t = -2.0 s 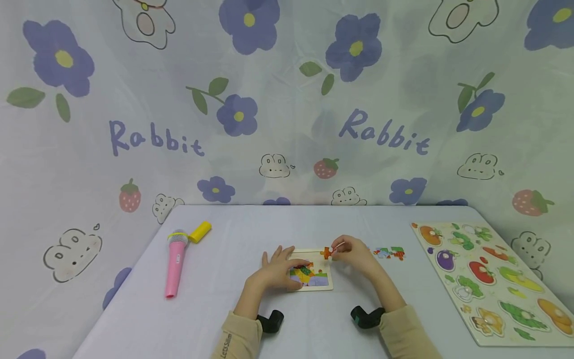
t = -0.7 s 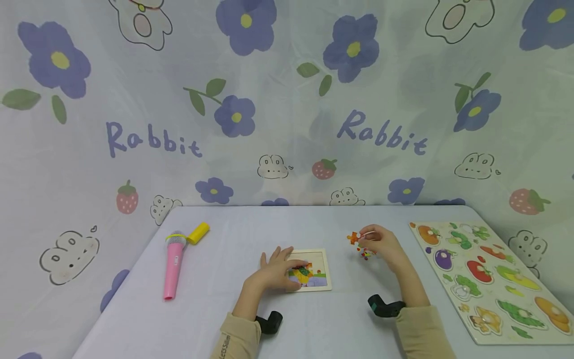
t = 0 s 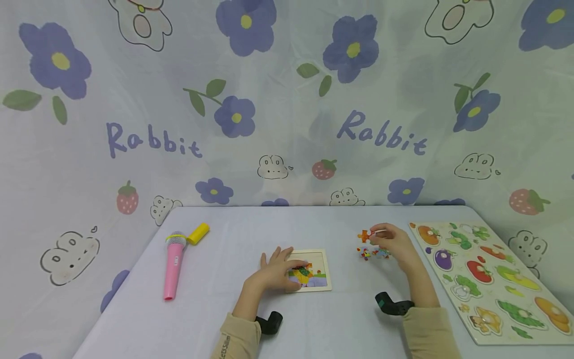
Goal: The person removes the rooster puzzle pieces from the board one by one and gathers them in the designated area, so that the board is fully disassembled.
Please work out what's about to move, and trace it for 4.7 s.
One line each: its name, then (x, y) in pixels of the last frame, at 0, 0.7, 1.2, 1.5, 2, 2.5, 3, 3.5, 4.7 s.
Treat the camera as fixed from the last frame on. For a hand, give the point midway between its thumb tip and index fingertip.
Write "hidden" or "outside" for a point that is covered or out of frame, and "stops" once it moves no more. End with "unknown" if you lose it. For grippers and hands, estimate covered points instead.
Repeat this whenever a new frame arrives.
orange and green jigsaw piece: (364, 236) (379, 237) (390, 244) (395, 256) (400, 265) stops
right hand: (367, 234) (383, 233) (393, 241) (398, 254) (403, 266) (399, 255) (380, 238) (368, 235) (333, 247)

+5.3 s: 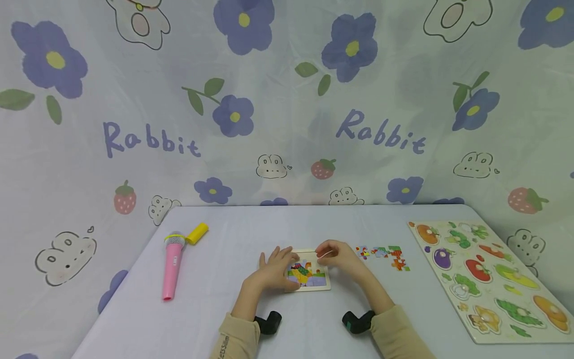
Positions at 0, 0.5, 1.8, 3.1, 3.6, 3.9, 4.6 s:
green and yellow rooster body jigsaw piece: (304, 270) (304, 270) (304, 270) (334, 256) (350, 253) (359, 252) (378, 250)
right hand: (313, 259) (306, 267) (301, 265) (330, 248) (347, 247) (356, 245) (377, 243)

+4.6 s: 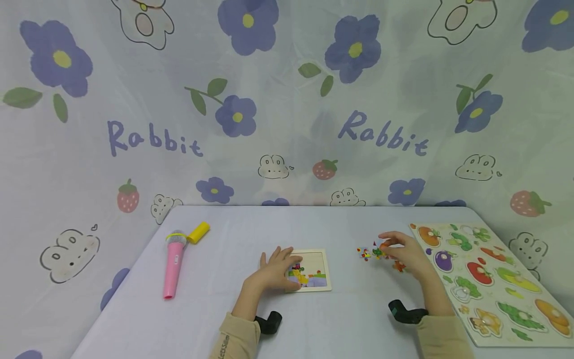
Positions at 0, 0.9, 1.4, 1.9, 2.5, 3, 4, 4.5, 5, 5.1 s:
green and yellow rooster body jigsaw piece: (378, 251) (386, 268) stops
right hand: (378, 244) (384, 263) (379, 250) (368, 245) (359, 246) (349, 243) (314, 256) (299, 269) (292, 274) (292, 273)

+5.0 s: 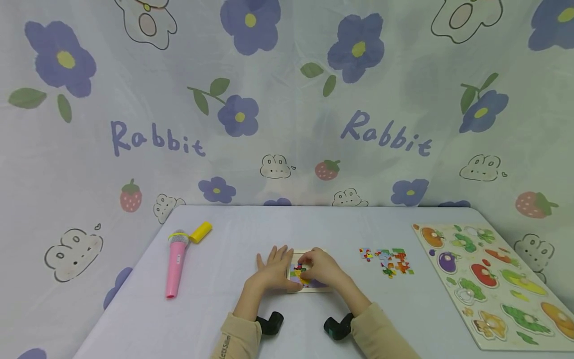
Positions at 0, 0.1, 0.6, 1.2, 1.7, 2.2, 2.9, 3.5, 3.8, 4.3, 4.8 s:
white and purple rooster tail jigsaw piece: (297, 269) (297, 268) (297, 268) (304, 261) (322, 255) (350, 253) (368, 261) (370, 267) stops
right hand: (294, 274) (294, 274) (294, 270) (302, 260) (322, 256) (349, 252) (368, 261) (370, 267) (370, 266) (365, 260) (349, 259)

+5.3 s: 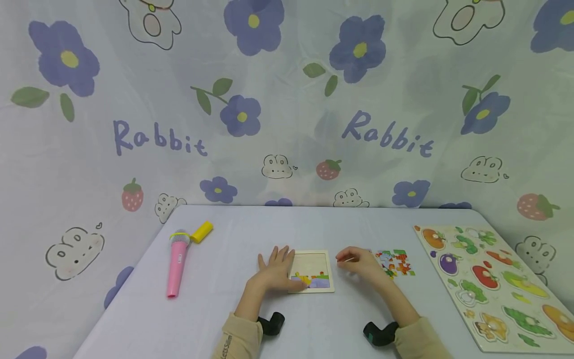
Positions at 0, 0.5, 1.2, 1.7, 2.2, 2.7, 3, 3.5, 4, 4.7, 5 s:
lavender and green corner jigsaw piece: (322, 282) (322, 282) (322, 279) (327, 272) (350, 262) (367, 261) (377, 262) (392, 266) (405, 280) (410, 284) (410, 284)
right hand: (334, 264) (320, 277) (318, 281) (323, 270) (347, 260) (367, 258) (377, 258) (391, 262) (404, 276) (408, 280) (409, 277)

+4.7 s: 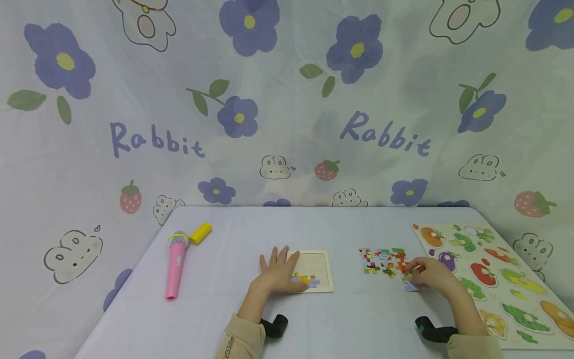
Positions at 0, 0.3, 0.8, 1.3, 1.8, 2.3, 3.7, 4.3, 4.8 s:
right hand: (407, 279) (408, 276) (390, 263) (381, 259) (367, 257) (351, 259) (310, 281) (307, 287) (307, 285)

